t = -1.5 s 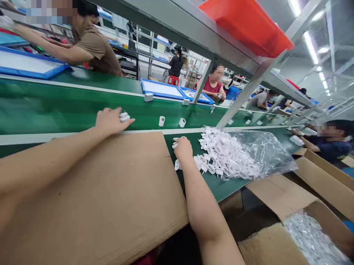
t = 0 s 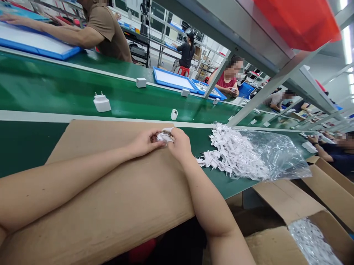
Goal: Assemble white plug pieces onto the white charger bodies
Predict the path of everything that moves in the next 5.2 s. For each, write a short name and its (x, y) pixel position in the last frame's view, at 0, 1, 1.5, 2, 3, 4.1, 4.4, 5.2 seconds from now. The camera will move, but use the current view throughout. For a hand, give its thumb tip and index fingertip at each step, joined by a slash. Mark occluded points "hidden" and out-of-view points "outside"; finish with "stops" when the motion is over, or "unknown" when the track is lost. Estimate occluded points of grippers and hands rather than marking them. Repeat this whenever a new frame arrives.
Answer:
white charger body: (162, 138) (139, 110) (118, 102) stops
white charger body: (174, 114) (174, 114) (174, 114) (158, 126) (156, 139) (142, 110) (122, 100) (85, 97)
white two-pin plug piece: (167, 137) (135, 105) (115, 98) stops
white two-pin plug piece: hidden (192, 159) (190, 136) (179, 139) (162, 139) (143, 106) (122, 96) (81, 89)
left hand: (166, 143)/(166, 135) (150, 115)/(138, 115) unknown
right hand: (172, 141)/(163, 133) (184, 159)/(186, 146) (179, 139)/(179, 133) (174, 138)/(174, 130) (169, 141)/(159, 134) (166, 135)/(167, 125) (172, 138)/(165, 132) (163, 139)/(163, 126)

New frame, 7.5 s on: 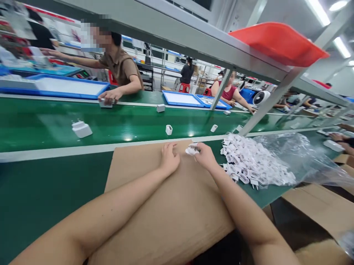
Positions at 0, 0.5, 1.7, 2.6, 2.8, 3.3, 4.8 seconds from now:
white charger body: (169, 130) (164, 132) (190, 157) (173, 133) (167, 131) (147, 141) (147, 141)
white charger body: (214, 128) (214, 128) (214, 128) (214, 128) (214, 128) (185, 134) (196, 159)
white two-pin plug piece: (191, 150) (200, 158) (198, 157) (177, 131) (169, 128) (146, 137) (146, 137)
white two-pin plug piece: hidden hidden hidden hidden (217, 152) (194, 159) (190, 153)
left hand: (176, 155)/(178, 145) (160, 137)/(165, 128) (189, 160)/(186, 153) (166, 133)/(159, 131) (160, 128)/(151, 122) (180, 136)/(182, 132) (189, 161)/(185, 161)
right hand: (195, 153)/(189, 147) (187, 160)/(182, 154) (191, 155)/(184, 151) (222, 153)/(223, 148) (220, 155)/(218, 148) (196, 161)/(192, 155) (194, 159)/(186, 155)

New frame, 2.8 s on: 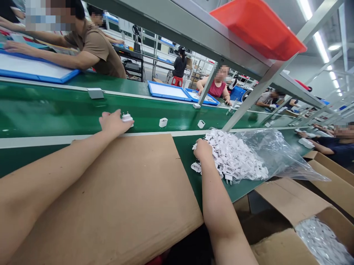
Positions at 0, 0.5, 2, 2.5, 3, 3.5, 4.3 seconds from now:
white charger body: (128, 121) (66, 127) (66, 127) (66, 127) (66, 127) hidden hidden
white charger body: (163, 122) (157, 126) (157, 153) (148, 127) (138, 125) stops
white charger body: (201, 124) (201, 124) (201, 124) (201, 124) (201, 124) (164, 128) (152, 153)
white two-pin plug piece: (127, 116) (61, 121) (61, 121) (61, 121) (61, 121) hidden hidden
white two-pin plug piece: (195, 147) (168, 154) (161, 149) (146, 122) (109, 121) (44, 119) (44, 119)
white two-pin plug piece: hidden hidden hidden hidden (191, 148) (187, 149) (163, 151)
left hand: (135, 120)/(125, 112) (160, 129)/(163, 125) (162, 156)/(159, 156) (151, 129)/(145, 128) (149, 122)/(136, 96) (162, 130)/(162, 126) (163, 156)/(163, 146)
right hand: (199, 150)/(198, 143) (171, 156)/(168, 150) (168, 154)/(160, 150) (190, 143)/(195, 136) (193, 149)/(191, 143) (189, 153)/(184, 144) (163, 149)/(160, 144)

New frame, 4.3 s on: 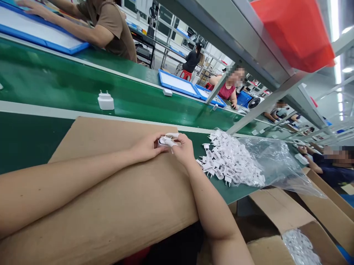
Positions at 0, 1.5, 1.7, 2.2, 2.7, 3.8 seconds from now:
white charger body: (163, 142) (170, 145) (171, 144) (145, 104) hidden outside
white two-pin plug piece: (170, 143) (167, 139) (168, 138) (140, 99) hidden (96, 93)
left hand: (168, 148)/(169, 138) (168, 148)/(162, 147) (169, 148)/(161, 147) (149, 107)/(140, 105) (171, 136)/(175, 121) (167, 143)/(170, 140)

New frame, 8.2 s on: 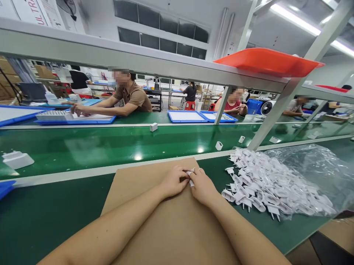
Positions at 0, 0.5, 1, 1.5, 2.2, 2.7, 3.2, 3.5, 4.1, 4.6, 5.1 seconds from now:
white charger body: (219, 146) (219, 146) (219, 146) (219, 146) (219, 146) (219, 146) (219, 146) (219, 146) (203, 170) (191, 173) (188, 172)
white two-pin plug piece: hidden hidden hidden hidden hidden hidden (221, 165) (211, 167) (204, 170) (194, 169) (190, 170)
left hand: (188, 180)/(192, 182) (188, 184)/(192, 183) (188, 186)/(196, 185) (190, 184)/(193, 187) (188, 178)/(188, 182) (194, 179)/(196, 181) (183, 174)/(185, 168) (175, 158)/(175, 144) (186, 165)/(180, 161) (191, 176)/(188, 167) (190, 176)/(188, 172)
right hand: (193, 184)/(187, 176) (193, 183)/(188, 177) (191, 185)/(187, 177) (191, 184)/(187, 178) (191, 183)/(188, 179) (194, 177)/(191, 169) (220, 172)/(216, 166) (204, 166)/(205, 157) (199, 170)/(196, 162) (195, 168)/(190, 162) (193, 171)/(186, 168)

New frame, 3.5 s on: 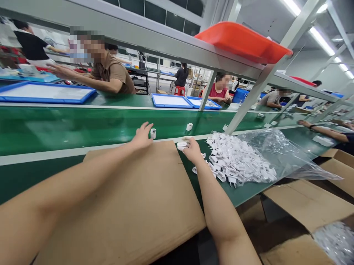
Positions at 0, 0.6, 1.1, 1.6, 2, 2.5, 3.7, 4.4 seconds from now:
white charger body: (153, 133) (158, 144) (155, 150) (154, 149) (159, 152) (137, 132) (113, 135) (113, 135)
white charger body: (189, 127) (189, 127) (189, 127) (189, 127) (189, 127) (189, 127) (162, 152) (157, 150)
white two-pin plug piece: (181, 146) (176, 150) (164, 148) (161, 149) (162, 149) (136, 128) (111, 130) (111, 130)
left hand: (153, 141)/(155, 128) (163, 148)/(158, 144) (167, 157)/(166, 150) (165, 156)/(165, 154) (166, 156)/(162, 157) (141, 134)/(137, 133) (170, 159)/(168, 151) (169, 158)/(167, 154)
right hand: (180, 148)/(182, 140) (175, 152)/(173, 145) (171, 149)/(167, 144) (169, 153)/(162, 150) (168, 154)/(162, 145) (197, 155)/(196, 152) (178, 156)/(173, 150) (171, 153)/(164, 148)

